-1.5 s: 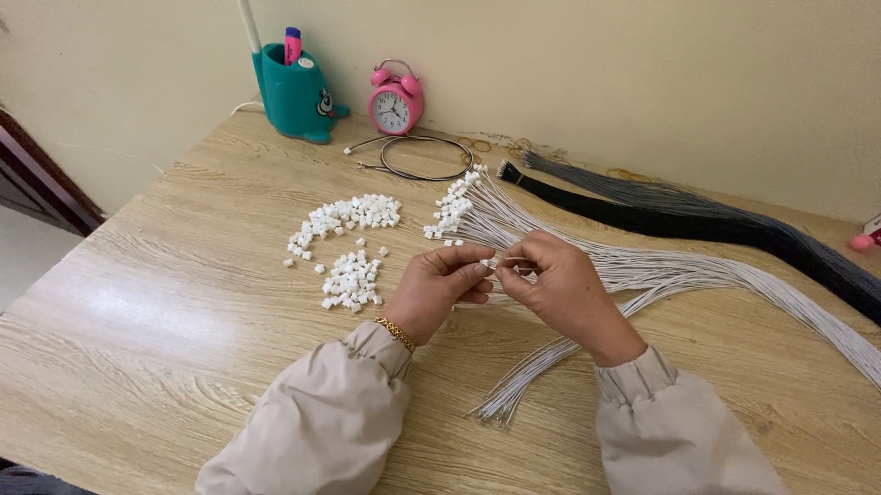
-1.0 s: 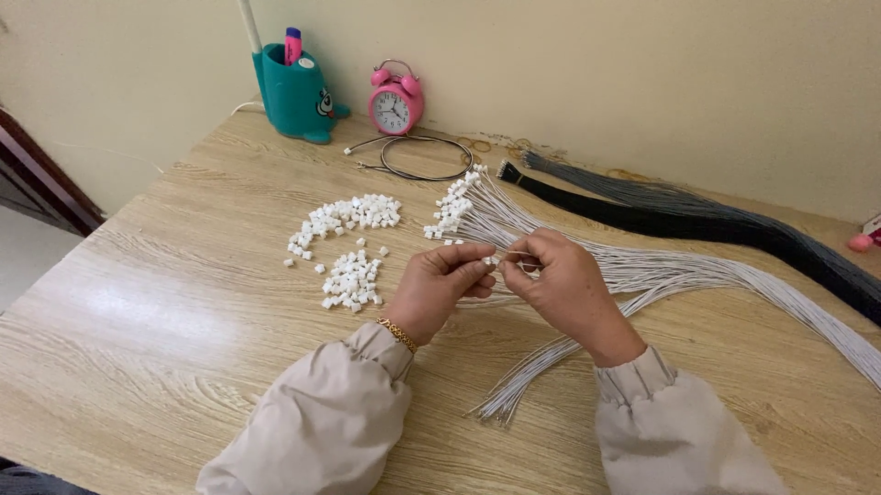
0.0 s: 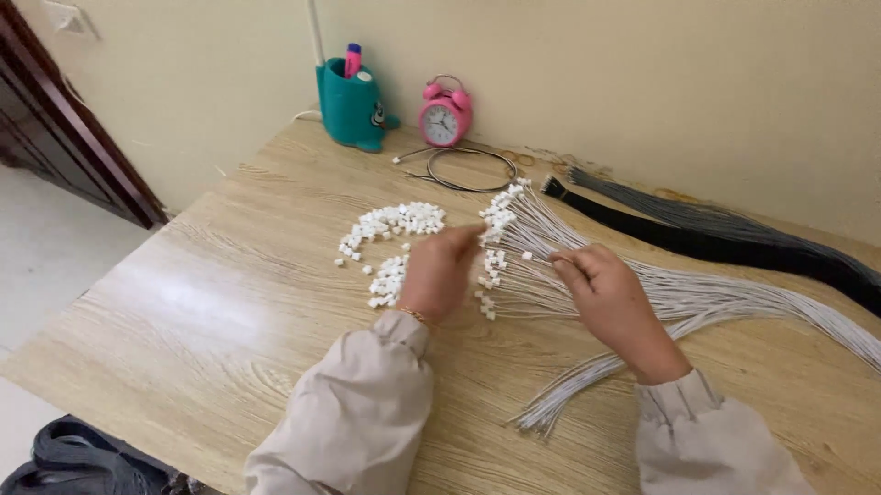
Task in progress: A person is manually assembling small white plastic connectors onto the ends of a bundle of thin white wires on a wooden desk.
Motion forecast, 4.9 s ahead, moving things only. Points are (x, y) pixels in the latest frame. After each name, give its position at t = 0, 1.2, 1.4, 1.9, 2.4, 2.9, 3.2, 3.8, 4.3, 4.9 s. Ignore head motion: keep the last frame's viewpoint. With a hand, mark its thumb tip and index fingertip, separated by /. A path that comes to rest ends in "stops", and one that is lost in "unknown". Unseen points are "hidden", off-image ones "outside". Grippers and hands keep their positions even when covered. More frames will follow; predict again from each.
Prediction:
small white plastic connector: (527, 256) (506, 355) stops
thin white wire: (552, 258) (537, 342) stops
left hand: (481, 245)/(488, 228) (539, 284)/(543, 273) (536, 280)/(544, 265) (526, 271)/(527, 259) (518, 269)/(521, 256) (519, 271)/(523, 259) (521, 273)/(523, 260) (520, 271)/(524, 260) (526, 271)/(531, 262) (418, 236)/(411, 223)
right hand: (556, 264)/(551, 260) (540, 276)/(546, 270) (541, 272)/(545, 269) (559, 259)/(547, 257) (551, 272)/(546, 267) (551, 274)/(549, 268) (550, 276)/(550, 271) (549, 276)/(545, 272) (544, 276)/(543, 273) (552, 276)/(555, 255)

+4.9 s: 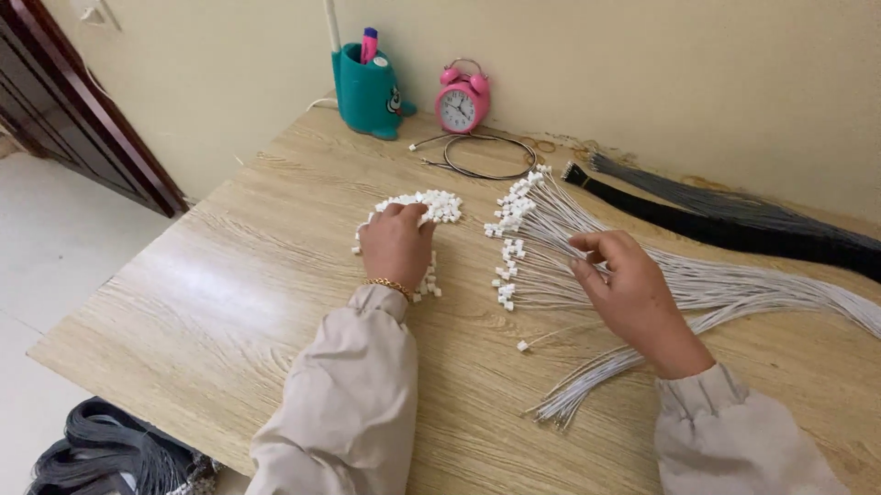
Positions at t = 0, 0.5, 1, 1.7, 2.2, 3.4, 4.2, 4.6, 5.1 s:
left hand: (432, 224)/(425, 210) (428, 238)/(421, 239) (464, 218)/(464, 211) (510, 245)/(517, 236) (538, 263)/(548, 250) (538, 254)/(541, 250) (539, 258)/(547, 254) (539, 259)/(545, 256) (549, 259)/(550, 259)
right hand: (570, 264)/(574, 243) (573, 283)/(566, 263) (563, 377)/(561, 362) (546, 369)/(553, 359) (569, 258)/(565, 257) (567, 267)/(562, 269) (565, 267)/(563, 268) stops

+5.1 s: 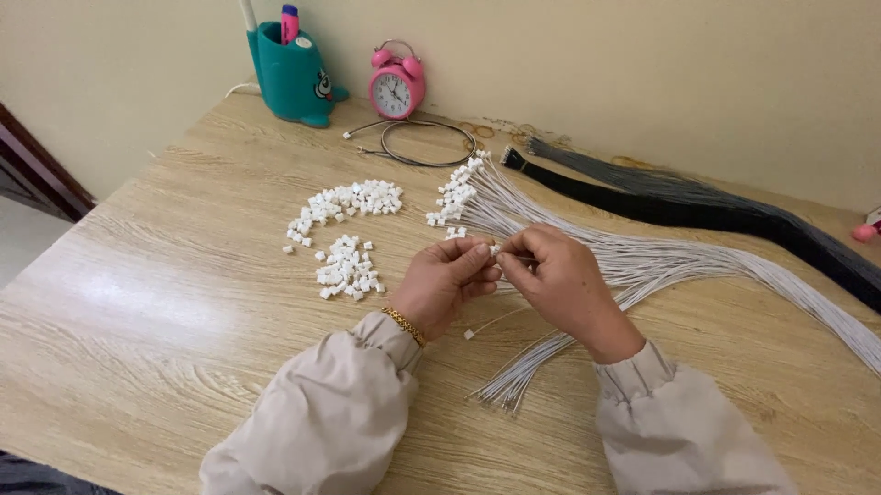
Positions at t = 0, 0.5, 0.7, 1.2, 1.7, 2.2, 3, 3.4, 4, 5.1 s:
thin white wire: (519, 257) (502, 284) hidden hidden hidden hidden hidden hidden hidden hidden
small white plastic connector: hidden hidden hidden hidden hidden (475, 240) (486, 250) (487, 254) (489, 260) (498, 257)
left hand: (489, 247)/(491, 246) (336, 218)/(335, 202) (301, 255)/(293, 237) (280, 242)/(288, 246) (413, 204)/(429, 212) (468, 239)/(483, 227) (483, 253)/(488, 241) (482, 256)/(491, 249) (483, 260)/(491, 255) (491, 257)/(495, 252)
right hand: (499, 254)/(503, 257) (502, 294)/(506, 284) (501, 341)/(508, 337) (512, 375)/(514, 370) (515, 362)/(518, 365) (513, 264)/(506, 267) (510, 260)/(507, 255) (510, 262)/(507, 259) (507, 263)/(511, 263) (500, 263)/(501, 259)

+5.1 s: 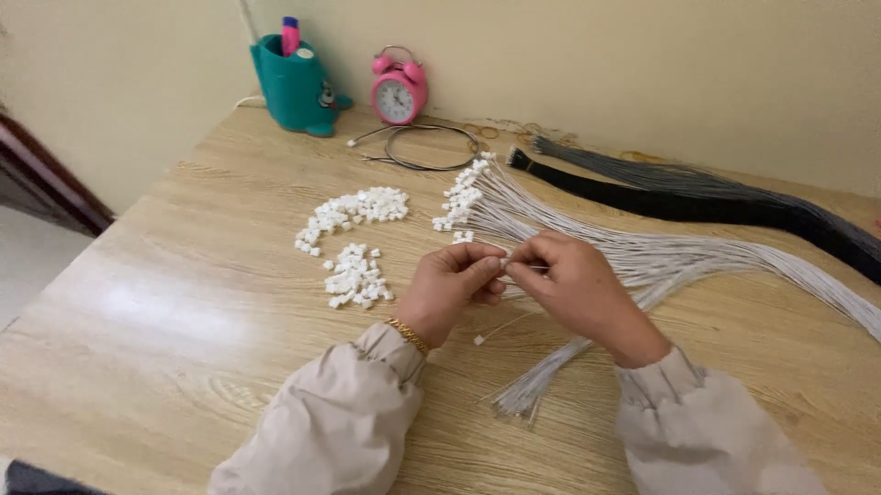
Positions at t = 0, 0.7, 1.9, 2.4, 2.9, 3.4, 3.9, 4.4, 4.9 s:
small white plastic connector: (504, 263) (470, 323) stops
thin white wire: (529, 265) (503, 314) stops
small white plastic connector: hidden hidden (490, 250) (500, 262) (487, 252) (492, 256) (499, 261) (504, 264) hidden
left hand: (497, 262)/(502, 256) (394, 304)/(396, 287) (487, 251)/(492, 247) (497, 259)/(501, 256) (480, 248)/(492, 242) (485, 253)/(496, 248) (493, 260)/(499, 254) (499, 261)/(506, 255) (487, 252)/(487, 232)
right hand: (507, 268)/(507, 264) (527, 389)/(525, 376) (520, 263)/(513, 261) (510, 265)/(507, 265) (512, 262)/(512, 256) (511, 265)/(513, 265) (512, 268)/(516, 275) (511, 268)/(512, 273) (516, 250)/(509, 264)

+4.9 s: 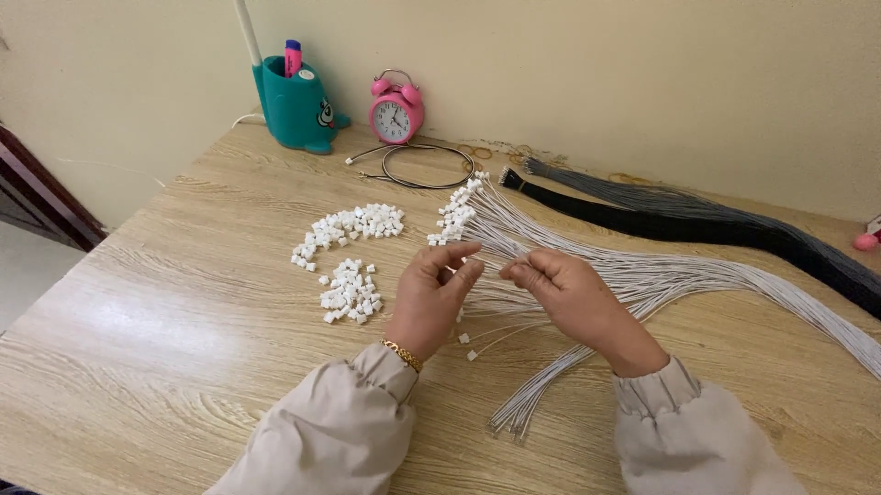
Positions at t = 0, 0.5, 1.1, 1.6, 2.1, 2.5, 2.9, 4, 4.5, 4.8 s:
left hand: (481, 268)/(481, 248) (495, 270)/(500, 256) (488, 269)/(492, 258) (409, 257)/(416, 236) (383, 304)/(384, 296) (370, 280)/(373, 276) (388, 272)/(391, 261) (490, 286)/(496, 269) (484, 282)/(489, 272) (484, 282)/(491, 269)
right hand: (509, 267)/(503, 280) (493, 279)/(484, 282) (511, 258)/(507, 259) (513, 270)/(509, 267) (510, 275)/(508, 274) (511, 274)/(508, 272) (508, 275)/(506, 278) (507, 280)/(506, 279) stops

